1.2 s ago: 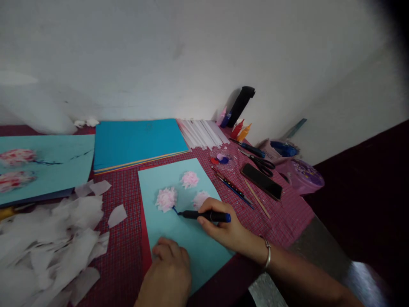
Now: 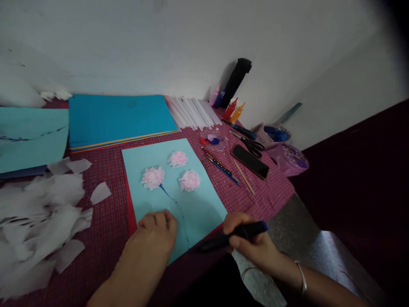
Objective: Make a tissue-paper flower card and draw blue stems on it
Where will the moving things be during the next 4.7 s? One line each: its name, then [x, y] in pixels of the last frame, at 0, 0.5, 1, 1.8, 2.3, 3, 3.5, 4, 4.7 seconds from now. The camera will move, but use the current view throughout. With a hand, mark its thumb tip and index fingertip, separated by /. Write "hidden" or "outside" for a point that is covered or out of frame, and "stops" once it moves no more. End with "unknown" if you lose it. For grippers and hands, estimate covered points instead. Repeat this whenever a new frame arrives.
black marker with blue end: [230, 238] [198, 175] [193, 174] [205, 200] [212, 205] [220, 196] [220, 200] [215, 214] [225, 190]
right hand: [229, 241]/[226, 237] [192, 178]/[190, 174] [187, 177]/[185, 174] [202, 204]/[199, 199] [209, 209]/[212, 204] [217, 199]/[219, 195] [215, 201]/[218, 200] [212, 217]/[215, 213] [230, 191]/[226, 188]

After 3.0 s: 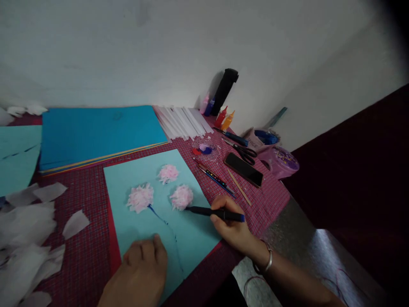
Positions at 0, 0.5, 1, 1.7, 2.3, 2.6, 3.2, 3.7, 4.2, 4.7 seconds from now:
black marker with blue end: [215, 213] [215, 218] [211, 235] [220, 207] [194, 210] [221, 244] [221, 252] [219, 269] [219, 259] [218, 255]
right hand: [212, 216]/[214, 212] [210, 219]/[214, 218] [208, 238]/[210, 235] [225, 209]/[221, 204] [192, 211]/[194, 206] [219, 242]/[222, 243] [219, 252]/[222, 250] [222, 266]/[221, 260] [222, 257]/[220, 253] [221, 255]/[221, 251]

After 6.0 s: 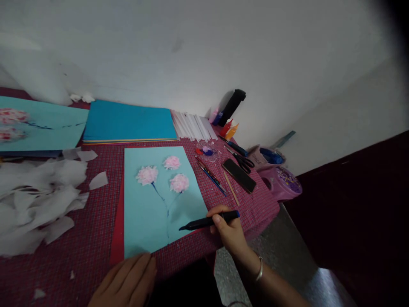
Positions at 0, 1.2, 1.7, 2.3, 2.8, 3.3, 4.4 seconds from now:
black marker with blue end: [210, 222] [208, 221] [210, 216] [213, 216] [207, 218] [208, 229] [183, 234]
right hand: [213, 214]/[209, 217] [208, 221]/[208, 218] [212, 214]/[213, 214] [210, 213]/[212, 214] [208, 215]/[209, 218] [211, 225]/[207, 225] [183, 237]/[181, 234]

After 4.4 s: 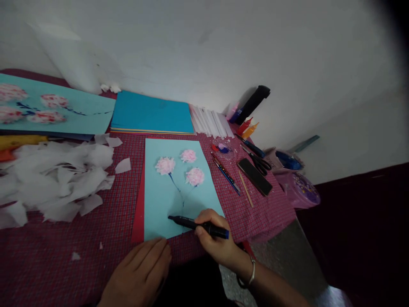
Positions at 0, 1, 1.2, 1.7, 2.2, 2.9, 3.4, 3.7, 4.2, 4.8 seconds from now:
black marker with blue end: [198, 226] [196, 221] [202, 219] [194, 216] [205, 221] [231, 183] [238, 154] [233, 178] [197, 218] [206, 221]
right hand: [198, 229]/[196, 225] [197, 222]/[196, 221] [198, 218]/[198, 220] [195, 213]/[195, 217] [205, 221]/[200, 219] [229, 187]/[228, 181] [242, 155]/[237, 153] [237, 174]/[232, 176] [200, 221]/[197, 217] [203, 222]/[200, 219]

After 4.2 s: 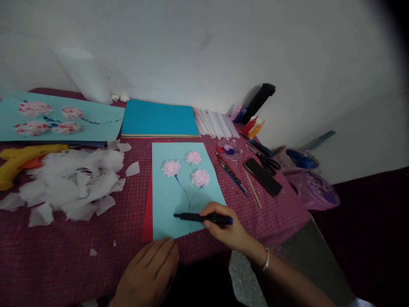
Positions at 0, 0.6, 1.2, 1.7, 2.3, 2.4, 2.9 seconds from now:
black marker with blue end: [203, 218] [212, 222] [198, 218] [206, 220] [205, 223] [204, 221] [211, 222]
right hand: [206, 222]/[203, 218] [209, 223]/[206, 220] [203, 223]/[200, 219] [207, 225]/[204, 220] [207, 228]/[203, 223] [203, 226]/[201, 221] [214, 227]/[211, 224]

